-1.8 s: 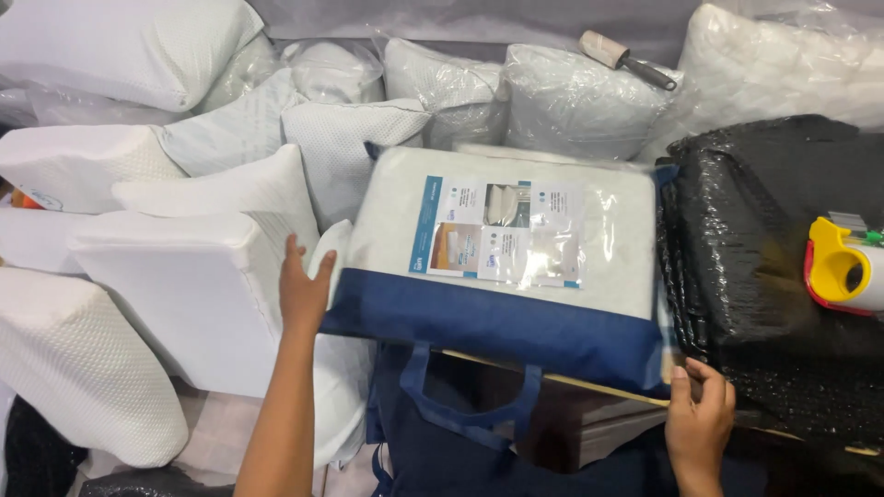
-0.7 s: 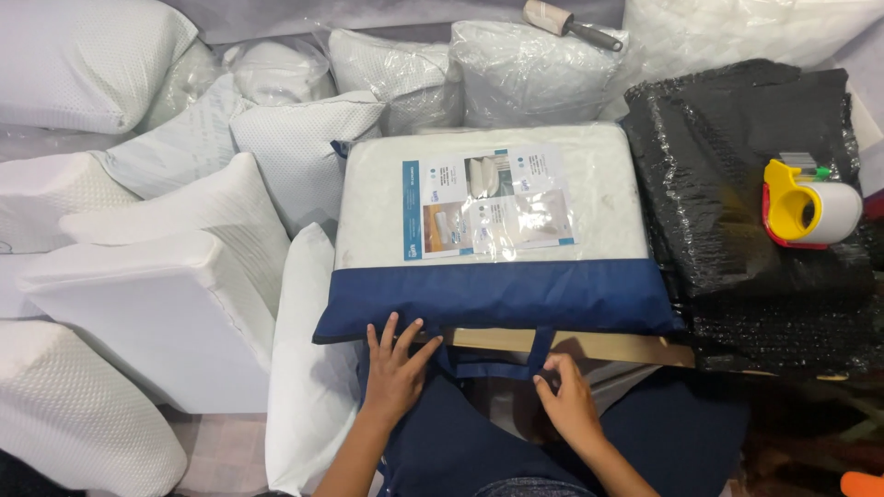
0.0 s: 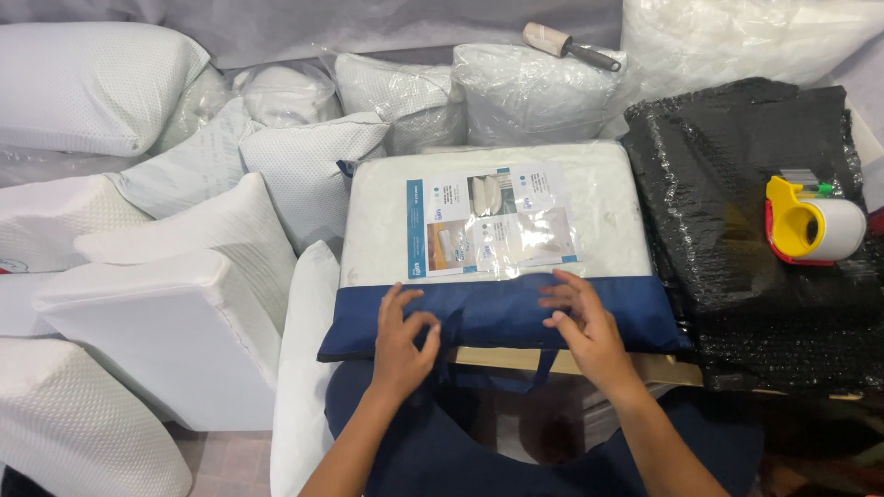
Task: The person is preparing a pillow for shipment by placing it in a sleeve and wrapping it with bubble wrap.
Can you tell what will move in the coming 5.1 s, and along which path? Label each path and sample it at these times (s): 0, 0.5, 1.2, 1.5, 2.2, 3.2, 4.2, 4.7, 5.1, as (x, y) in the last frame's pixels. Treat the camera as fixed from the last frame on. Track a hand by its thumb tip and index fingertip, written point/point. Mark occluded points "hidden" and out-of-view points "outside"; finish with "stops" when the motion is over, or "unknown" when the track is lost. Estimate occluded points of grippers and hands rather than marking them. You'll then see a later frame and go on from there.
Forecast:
white pillow in clear and navy carry sleeve: (495, 251) (502, 250) (508, 249) (508, 250) (495, 258) (513, 254) stops
black bubble wrap sheet: (749, 196) (749, 196) (749, 196) (749, 196) (749, 196) (759, 185) (442, 216) (437, 210) (412, 236)
yellow and red tape dispenser: (812, 224) (812, 224) (812, 224) (812, 224) (812, 224) outside (809, 232) (794, 231) (794, 231)
left hand: (435, 327)/(434, 327) (478, 298)/(468, 287) (489, 285)/(474, 269) (478, 293)/(462, 290) (444, 310)/(437, 285) (708, 249)/(683, 235) (391, 278)/(351, 270) (415, 305)/(414, 292) (324, 328)/(323, 315)
right hand: (556, 316)/(554, 272) (543, 319)/(540, 293) (546, 340)/(542, 308) (612, 343)/(628, 319) (765, 298)/(804, 282) (877, 266)/outside (792, 254)/(849, 246) (706, 283)/(724, 273) (501, 261)/(538, 237)

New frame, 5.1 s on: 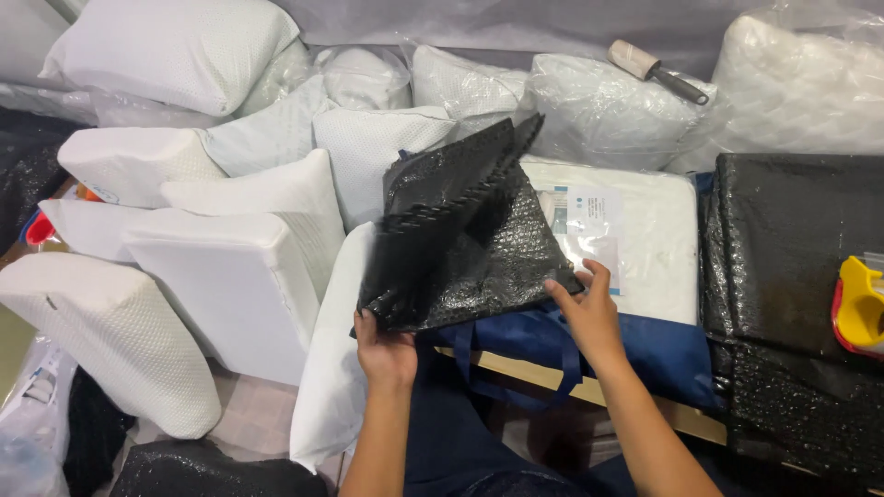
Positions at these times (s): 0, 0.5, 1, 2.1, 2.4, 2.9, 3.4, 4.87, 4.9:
black bubble wrap sheet: (461, 237) (479, 250) (511, 272) (469, 303) (464, 311) (505, 274) (497, 317) (548, 341) (549, 338)
left hand: (364, 309)/(365, 297) (372, 333)/(386, 312) (383, 303)/(374, 292) (426, 321)/(411, 321) (396, 321)/(391, 306) (335, 337)/(336, 313) (356, 360)/(358, 355) (344, 339)/(344, 333) (339, 339)/(338, 333)
right hand: (545, 281)/(586, 263) (657, 344)/(661, 329) (644, 338)/(691, 326) (565, 344)/(596, 368) (559, 309)/(568, 305) (766, 369)/(815, 366) (727, 362)/(742, 338) (742, 407)/(784, 406) (740, 402)/(786, 399)

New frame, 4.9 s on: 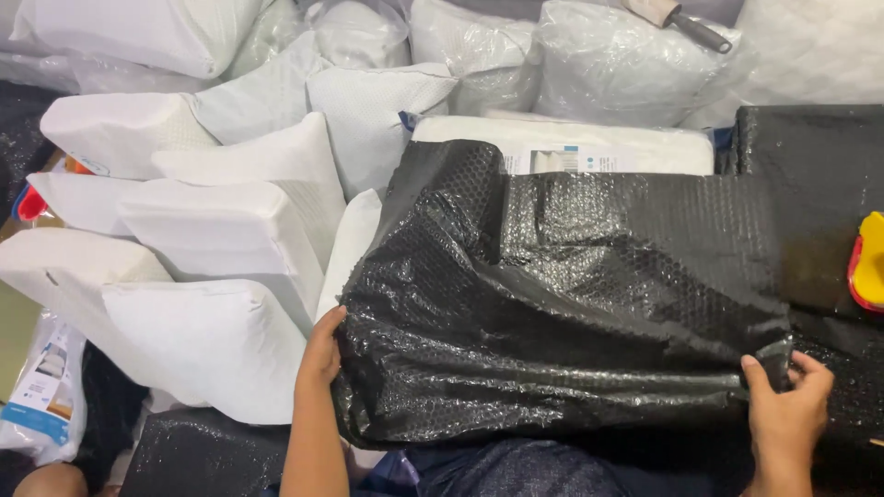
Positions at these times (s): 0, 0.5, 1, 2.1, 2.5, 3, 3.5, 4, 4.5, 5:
white pillow in clear and navy carry sleeve: (559, 221) (559, 221) (559, 221) (559, 221) (559, 221) (559, 221) (559, 221) (559, 221) (560, 190) (600, 27)
black bubble wrap sheet: (558, 304) (556, 292) (593, 277) (569, 250) (580, 258) (589, 293) (596, 318) (591, 331) (583, 313) (583, 313)
left hand: (345, 309)/(343, 303) (377, 321)/(355, 294) (431, 259)/(449, 260) (304, 221)/(287, 192) (411, 277)/(413, 244) (401, 323)/(395, 276) (429, 282)/(422, 243) (408, 204)/(406, 187) (424, 165)/(401, 165) (426, 56)/(398, 33)
right hand: (750, 363)/(796, 359) (543, 311)/(561, 289) (486, 285)/(488, 276) unknown

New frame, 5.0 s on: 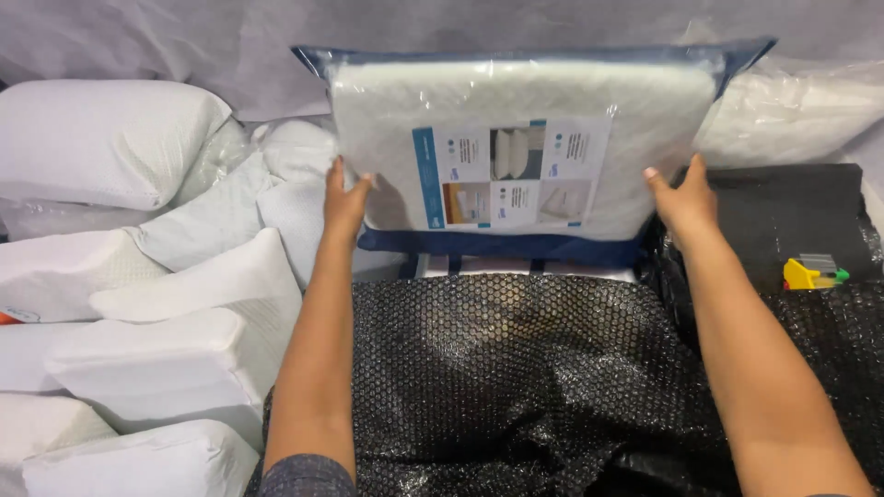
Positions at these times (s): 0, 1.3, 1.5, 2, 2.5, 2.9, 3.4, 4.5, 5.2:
white pillow in clear and navy carry sleeve: (517, 163) (518, 136) (512, 146) (505, 163) stops
black bubble wrap sheet: (566, 384) (566, 384) (566, 384) (561, 398) (566, 382) (568, 339) (572, 344) (584, 393) (587, 388)
left hand: (369, 179)/(340, 160) (409, 200)/(372, 183) (401, 217)/(365, 203) (383, 351)/(371, 319) (347, 316)/(344, 307) (354, 286)/(331, 265) (412, 432)/(407, 384) (385, 479)/(378, 420) (385, 419)/(382, 379)
right hand: (651, 171)/(693, 155) (612, 189)/(652, 173) (612, 197)/(655, 183) (647, 327)/(658, 291) (674, 294)/(679, 286) (636, 281)/(656, 246) (717, 428)/(710, 376) (809, 340)/(829, 334) (671, 348)/(681, 310)

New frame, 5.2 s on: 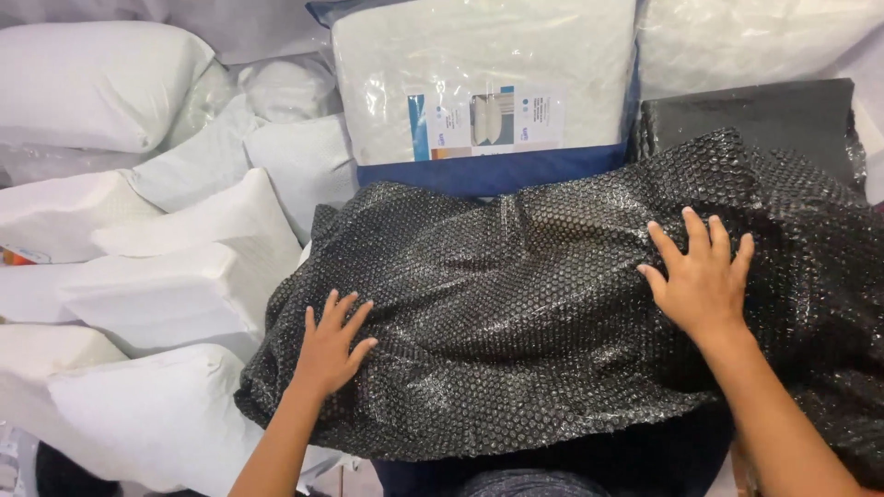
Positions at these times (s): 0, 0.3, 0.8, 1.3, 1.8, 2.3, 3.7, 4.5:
white pillow in clear and navy carry sleeve: (489, 94) (489, 94) (489, 94) (489, 94) (485, 83) (488, 72) (500, 280) (502, 317)
black bubble wrap sheet: (566, 312) (565, 320) (553, 323) (546, 283) (529, 238) (529, 238) (529, 238) (744, 233)
left hand: (372, 339)/(369, 304) (360, 316)/(341, 290) (364, 232)/(349, 215) (350, 217)/(329, 197) (363, 160)/(345, 157) (379, 117)/(352, 118) (310, 334)/(282, 313) (338, 266)/(313, 274)
right hand: (646, 267)/(658, 229) (638, 263)/(659, 223) (647, 216)/(648, 203) (640, 197)/(657, 168) (603, 129)/(639, 111) (590, 115)/(618, 97) (686, 306)/(695, 319) (676, 251)/(716, 240)

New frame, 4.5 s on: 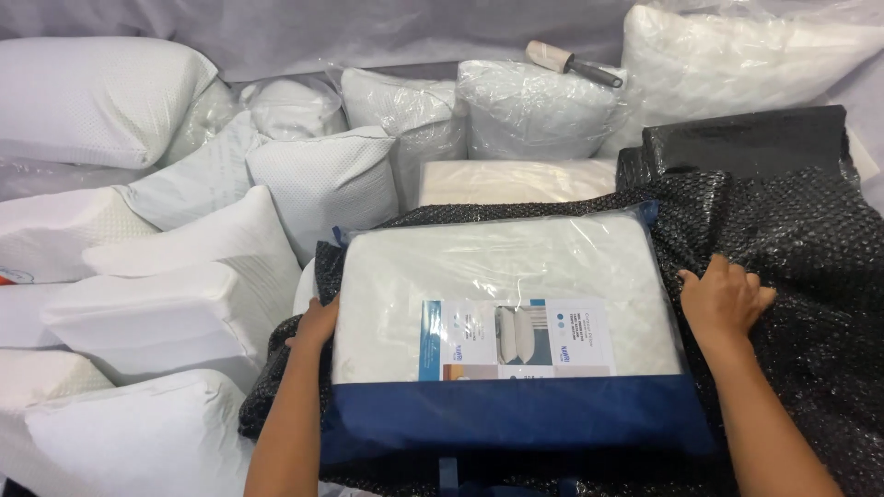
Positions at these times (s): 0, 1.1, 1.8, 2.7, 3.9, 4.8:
white pillow in clear and navy carry sleeve: (508, 340) (508, 252) (506, 249) (499, 272) (499, 281) (493, 280)
black bubble wrap sheet: (746, 255) (628, 380) (598, 389) (541, 406) (526, 402) (545, 406)
left hand: (342, 289)/(314, 296) (355, 212)/(315, 193) (326, 341)/(319, 357) (310, 385)/(294, 384) (224, 422)/(194, 415) (436, 383)/(441, 383)
right hand: (680, 273)/(718, 262) (635, 205)/(685, 185) (598, 357)/(627, 324) (560, 356)/(549, 354) (548, 426)/(563, 410) (569, 381)/(567, 370)

